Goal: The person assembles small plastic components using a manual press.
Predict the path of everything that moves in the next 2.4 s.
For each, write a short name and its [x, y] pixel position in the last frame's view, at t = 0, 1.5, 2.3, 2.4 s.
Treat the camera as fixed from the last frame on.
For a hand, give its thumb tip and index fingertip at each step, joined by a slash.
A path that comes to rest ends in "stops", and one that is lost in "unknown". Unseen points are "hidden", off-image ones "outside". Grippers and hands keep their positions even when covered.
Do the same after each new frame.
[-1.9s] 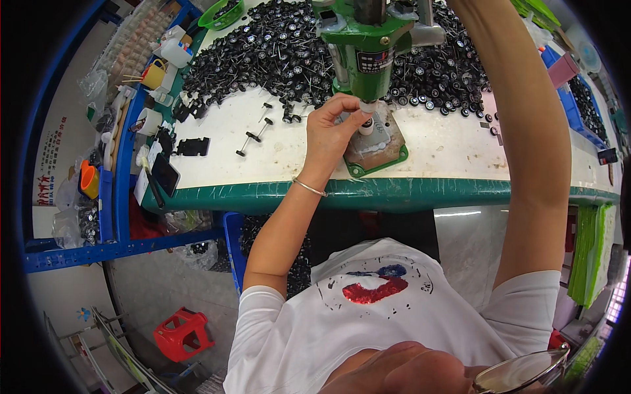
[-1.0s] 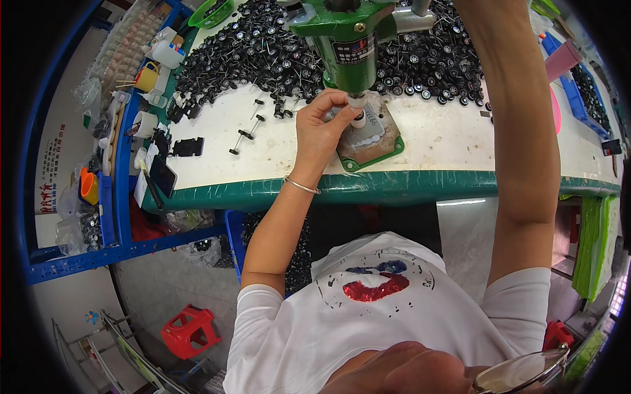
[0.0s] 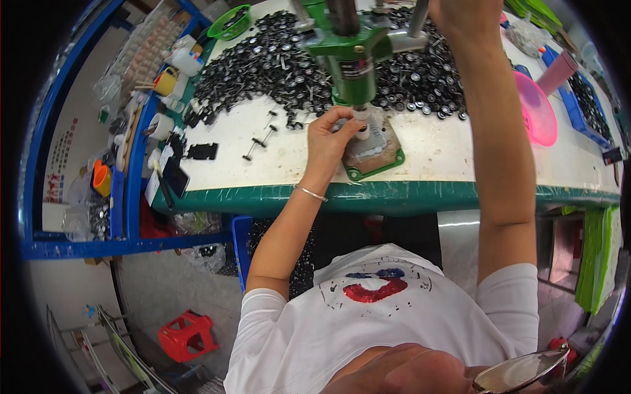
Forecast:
axle with black wheels: [362, 125] [283, 141] stops
axle with black wheels: hidden [264, 101] [346, 117] [348, 117]
left hand: [364, 121]/[363, 116] [266, 108]/[262, 109] [344, 125]/[343, 117] [345, 125]/[343, 117]

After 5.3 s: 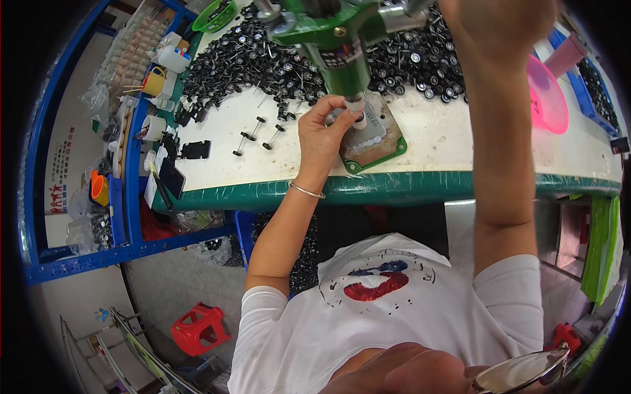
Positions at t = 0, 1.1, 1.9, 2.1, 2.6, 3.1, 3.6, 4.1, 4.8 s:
metal press lever: [416, 6] outside outside outside outside outside outside outside outside
axle with black wheels: [358, 115] hidden hidden hidden [264, 130] stops
axle with black wheels: hidden hidden hidden [292, 100] [335, 102] [355, 104] [362, 111] stops
left hand: [357, 113]/[355, 107] [294, 132]/[289, 131] [288, 104]/[285, 102] [291, 101]/[292, 89] [336, 112]/[337, 106] [355, 115]/[354, 106] [359, 108]/[359, 101] stops

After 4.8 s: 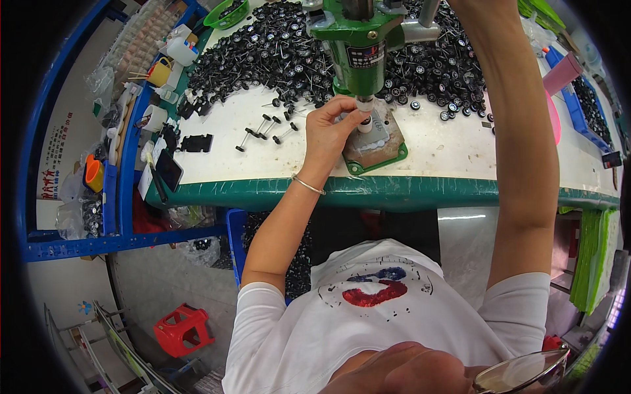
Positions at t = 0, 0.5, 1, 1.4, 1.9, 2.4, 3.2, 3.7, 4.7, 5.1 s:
metal press lever: [429, 12] [414, 11] outside outside [411, 1] stops
axle with black wheels: [285, 133] [285, 133] [285, 133] [280, 129] [267, 136] [211, 228] hidden hidden hidden hidden
axle with black wheels: [244, 140] [244, 140] [244, 140] [282, 128] [268, 134] [211, 227] hidden hidden hidden hidden
axle with black wheels: [260, 126] [260, 126] [273, 126] [283, 127] [269, 134] [211, 227] hidden hidden hidden hidden
axle with black wheels: [269, 128] [269, 128] [278, 127] [284, 127] [269, 133] [211, 227] hidden hidden hidden hidden
axle with black wheels: [365, 117] [365, 118] [285, 110] [286, 125] [271, 132] [211, 227] hidden hidden hidden hidden
axle with black wheels: hidden hidden hidden hidden hidden hidden hidden [363, 120] [319, 119] [324, 112]
small black wheel: hidden hidden hidden hidden hidden hidden hidden hidden [441, 117] [388, 112]
left hand: [365, 115]/[364, 109] [367, 117]/[366, 114] [290, 117]/[285, 113] [291, 135]/[280, 118] [276, 137]/[271, 127] [220, 227]/[214, 217] [316, 117]/[318, 110] [356, 135]/[356, 123] [328, 125]/[323, 102] [329, 120]/[329, 111]

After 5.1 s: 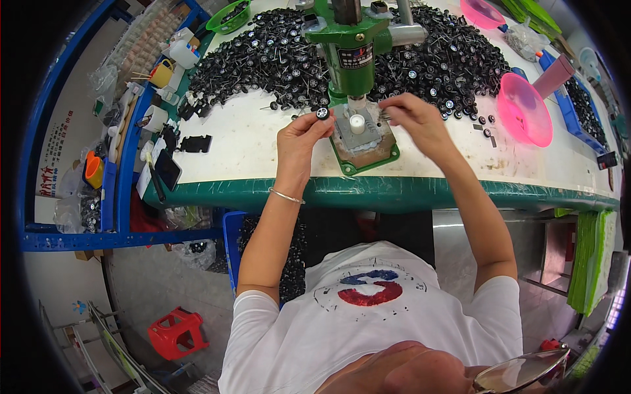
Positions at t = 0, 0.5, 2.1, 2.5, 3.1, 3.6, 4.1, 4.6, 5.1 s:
metal press lever: [404, 12] [404, 12] hidden hidden [418, 8] [404, 5] [418, 13] [421, 13] [428, 7]
axle with black wheels: [322, 113] [338, 108] [358, 120] [357, 119] [359, 118] hidden hidden hidden [294, 124]
small black wheel: [384, 113] [356, 119] [358, 123] [358, 123] hidden hidden hidden hidden hidden
left hand: [327, 120]/[328, 112] [341, 116]/[342, 107] [361, 116]/[361, 108] [358, 118]/[359, 111] [360, 115]/[360, 108] [304, 64]/[311, 63] unknown
right hand: [389, 112]/[383, 108] [359, 114]/[358, 109] unknown

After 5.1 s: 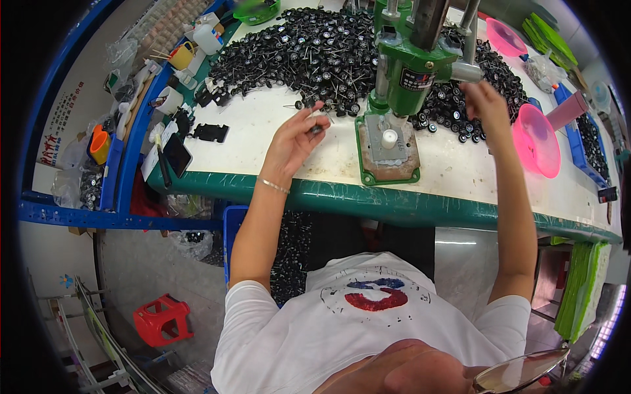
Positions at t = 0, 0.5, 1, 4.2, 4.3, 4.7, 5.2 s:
axle with black wheels: [315, 128] [231, 224] hidden hidden hidden hidden hidden
axle with black wheels: hidden [318, 122] [318, 122] [295, 116] [296, 116] [303, 112] [322, 123]
left hand: [308, 119]/[318, 105] [235, 202]/[245, 204] [303, 141]/[300, 132] [313, 116]/[308, 113] [316, 113]/[308, 116] [313, 117]/[304, 120] [350, 122]/[350, 119]
right hand: [467, 84]/[460, 87] [429, 132]/[432, 123] [427, 121]/[422, 115] [484, 36]/[475, 38] [479, 56]/[474, 56] [448, 134]/[450, 128] [449, 135]/[452, 128]

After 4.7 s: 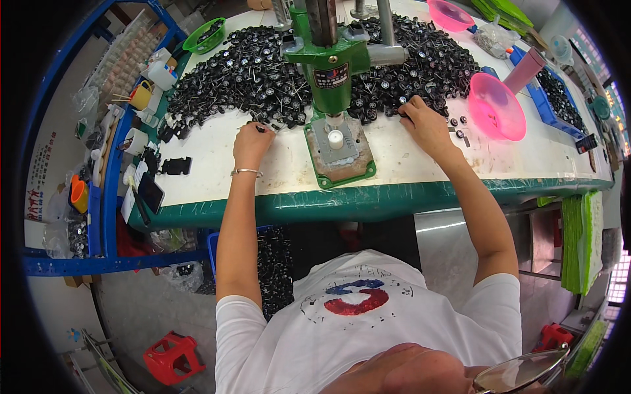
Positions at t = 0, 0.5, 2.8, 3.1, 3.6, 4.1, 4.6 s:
axle with black wheels: [260, 128] [275, 136] [311, 137] [316, 132] [228, 136] [240, 127] [255, 137]
axle with black wheels: hidden [299, 120] [338, 135] [340, 134] [244, 144] [256, 146] [269, 147]
small black wheel: hidden [404, 114] [338, 138] hidden hidden hidden hidden
small black wheel: hidden hidden hidden hidden hidden [411, 125] [338, 132]
left hand: [270, 131]/[263, 135] [300, 128]/[300, 126] [339, 134]/[335, 128] [341, 130]/[339, 126] [243, 120]/[248, 129] [248, 126]/[245, 124] [278, 125]/[280, 120]

